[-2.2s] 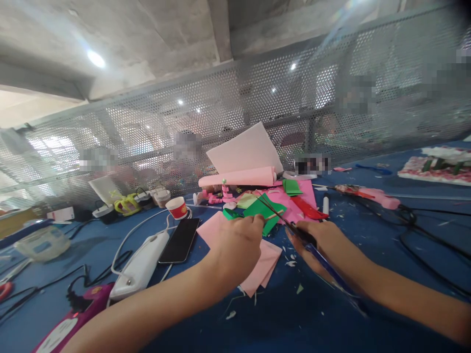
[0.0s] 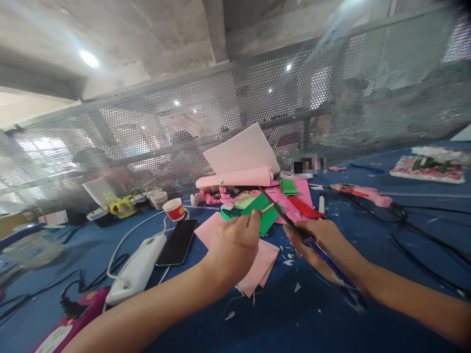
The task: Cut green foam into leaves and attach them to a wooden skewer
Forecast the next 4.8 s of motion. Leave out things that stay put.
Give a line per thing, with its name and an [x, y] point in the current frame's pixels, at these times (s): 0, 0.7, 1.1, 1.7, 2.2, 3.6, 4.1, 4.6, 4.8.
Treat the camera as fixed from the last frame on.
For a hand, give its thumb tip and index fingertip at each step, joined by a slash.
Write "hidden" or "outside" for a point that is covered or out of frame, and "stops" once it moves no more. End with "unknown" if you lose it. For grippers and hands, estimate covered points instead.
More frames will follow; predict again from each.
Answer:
wooden skewer: [261, 213] [255, 221] [258, 208] [251, 218] [242, 231] [250, 239] [250, 249] stops
left hand: [252, 220]/[257, 221] [255, 222]/[261, 238] [243, 218]/[254, 212] [252, 221]/[256, 234] [260, 217]/[264, 226] [271, 224]/[270, 236] [272, 232]/[284, 246] [272, 235]/[282, 244] [270, 240]/[271, 248]
right hand: [285, 233]/[297, 250] [286, 231]/[295, 240] [289, 227]/[294, 239] [288, 231]/[295, 240] [286, 230]/[293, 241] [283, 238]/[291, 242] unknown

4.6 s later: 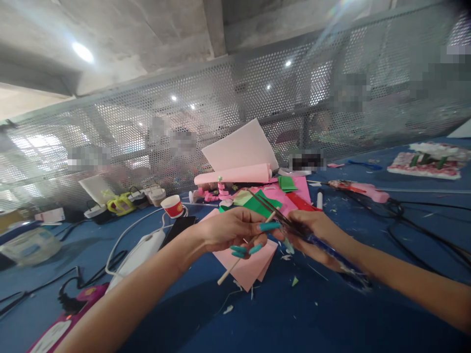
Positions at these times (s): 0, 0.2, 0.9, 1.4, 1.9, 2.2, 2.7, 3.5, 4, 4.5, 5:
blue-handled scissors: [309, 237] [310, 238] [307, 230] [303, 228] [301, 233] [303, 227] [301, 230] [304, 230] [302, 225] [302, 231] [301, 229]
wooden skewer: [247, 247] [250, 247] [250, 233] [259, 221] [262, 209] [251, 237] [259, 208] [250, 226] [248, 220] [249, 228] [246, 223]
left hand: [270, 230]/[279, 239] [268, 236]/[269, 243] [265, 227]/[274, 234] [258, 226]/[270, 230] [249, 220]/[258, 220] [263, 232]/[266, 238] [243, 220]/[255, 215] [252, 228]/[263, 232] [253, 221]/[262, 222] [253, 227]/[261, 230] [253, 220]/[259, 223]

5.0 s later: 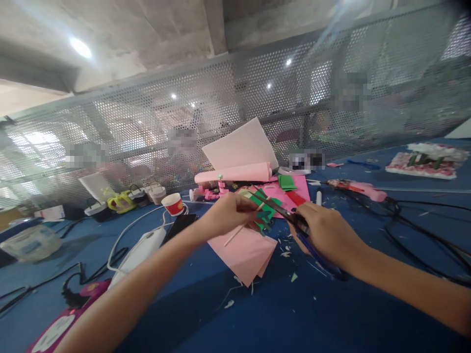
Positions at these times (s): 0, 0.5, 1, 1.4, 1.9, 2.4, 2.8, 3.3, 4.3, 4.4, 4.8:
blue-handled scissors: [300, 227] [298, 230] [303, 230] [316, 216] [306, 211] [306, 209] [303, 217] [303, 213] [304, 215] [304, 215] [306, 219]
wooden skewer: [247, 221] [258, 206] [260, 202] [274, 222] [253, 216] [256, 214] [260, 218] stops
left hand: [253, 217]/[260, 221] [245, 216]/[255, 219] [254, 208]/[258, 222] [264, 219]/[274, 228] [267, 210]/[266, 206] [264, 214]/[264, 215] [266, 216]/[268, 221] stops
right hand: [297, 224]/[298, 227] [290, 225]/[299, 235] [280, 225]/[295, 240] [285, 213]/[304, 233] [292, 210]/[307, 219] [292, 212]/[300, 210] [292, 216]/[298, 214] [293, 216]/[299, 210] [293, 219]/[302, 214] [292, 220]/[301, 214] [290, 222]/[299, 217]

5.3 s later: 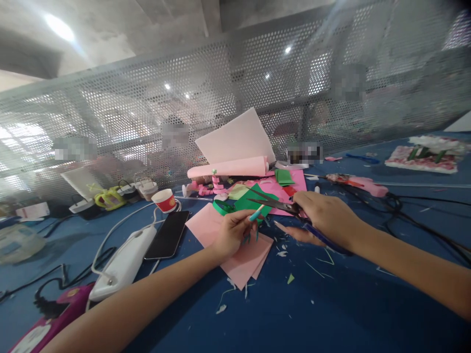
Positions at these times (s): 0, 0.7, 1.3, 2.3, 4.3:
blue-handled scissors: [302, 215] [300, 215] [300, 212] [301, 216] [294, 205]
wooden skewer: [253, 217] [251, 217] [249, 215] [250, 216] [240, 212]
left hand: [259, 214]/[264, 220] [256, 213]/[260, 217] [255, 213]/[259, 214] [255, 214]/[258, 218] [244, 201]/[241, 208]
right hand: [286, 222]/[296, 212] [284, 224]/[295, 212] [286, 219]/[297, 206] [284, 224]/[296, 213] [306, 217]/[292, 207]

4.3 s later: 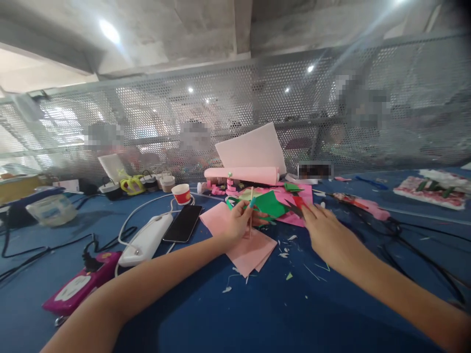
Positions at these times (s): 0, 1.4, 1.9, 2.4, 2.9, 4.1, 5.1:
blue-handled scissors: [300, 212] [319, 222] stops
wooden skewer: [251, 211] [242, 280] [243, 272] [251, 248] [286, 202] [307, 205] [293, 217]
long light pink foam sheet: [238, 240] [246, 269] [261, 258] stops
small pink foam ornament with green top: [230, 182] [227, 181] [205, 182] [212, 187] stops
left hand: [257, 202]/[252, 208] [228, 187]/[225, 180] [215, 188]/[207, 179] [231, 195]/[231, 192] [229, 200]/[234, 197] [262, 213]/[261, 203] [267, 217]/[265, 211]
right hand: [309, 225]/[297, 214] [271, 292]/[234, 274] [265, 285]/[241, 278] [265, 260]/[250, 257] [282, 219]/[281, 231] [289, 216]/[287, 217] [282, 228]/[285, 242]

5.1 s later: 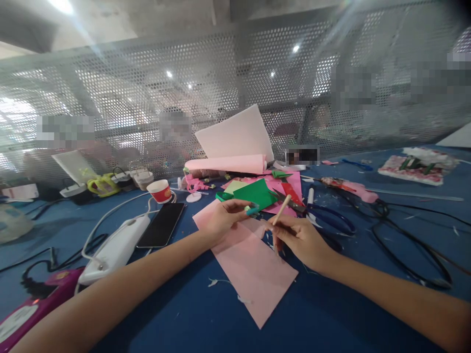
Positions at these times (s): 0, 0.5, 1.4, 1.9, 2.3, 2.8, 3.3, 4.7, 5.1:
wooden skewer: [280, 212] [300, 214] [279, 213] [269, 229] [268, 229] [271, 221] [275, 223] stops
left hand: [253, 212]/[251, 206] [252, 213]/[251, 205] [249, 209]/[248, 197] [244, 208]/[239, 199] [246, 217]/[243, 199] [249, 209]/[248, 200] [250, 213]/[254, 205] [249, 212]/[248, 203] [250, 212]/[248, 202]
right hand: [268, 226]/[273, 240] [287, 202]/[282, 209] [275, 211]/[283, 231] [264, 233]/[280, 250] [264, 233]/[279, 249] [268, 227]/[282, 245] stops

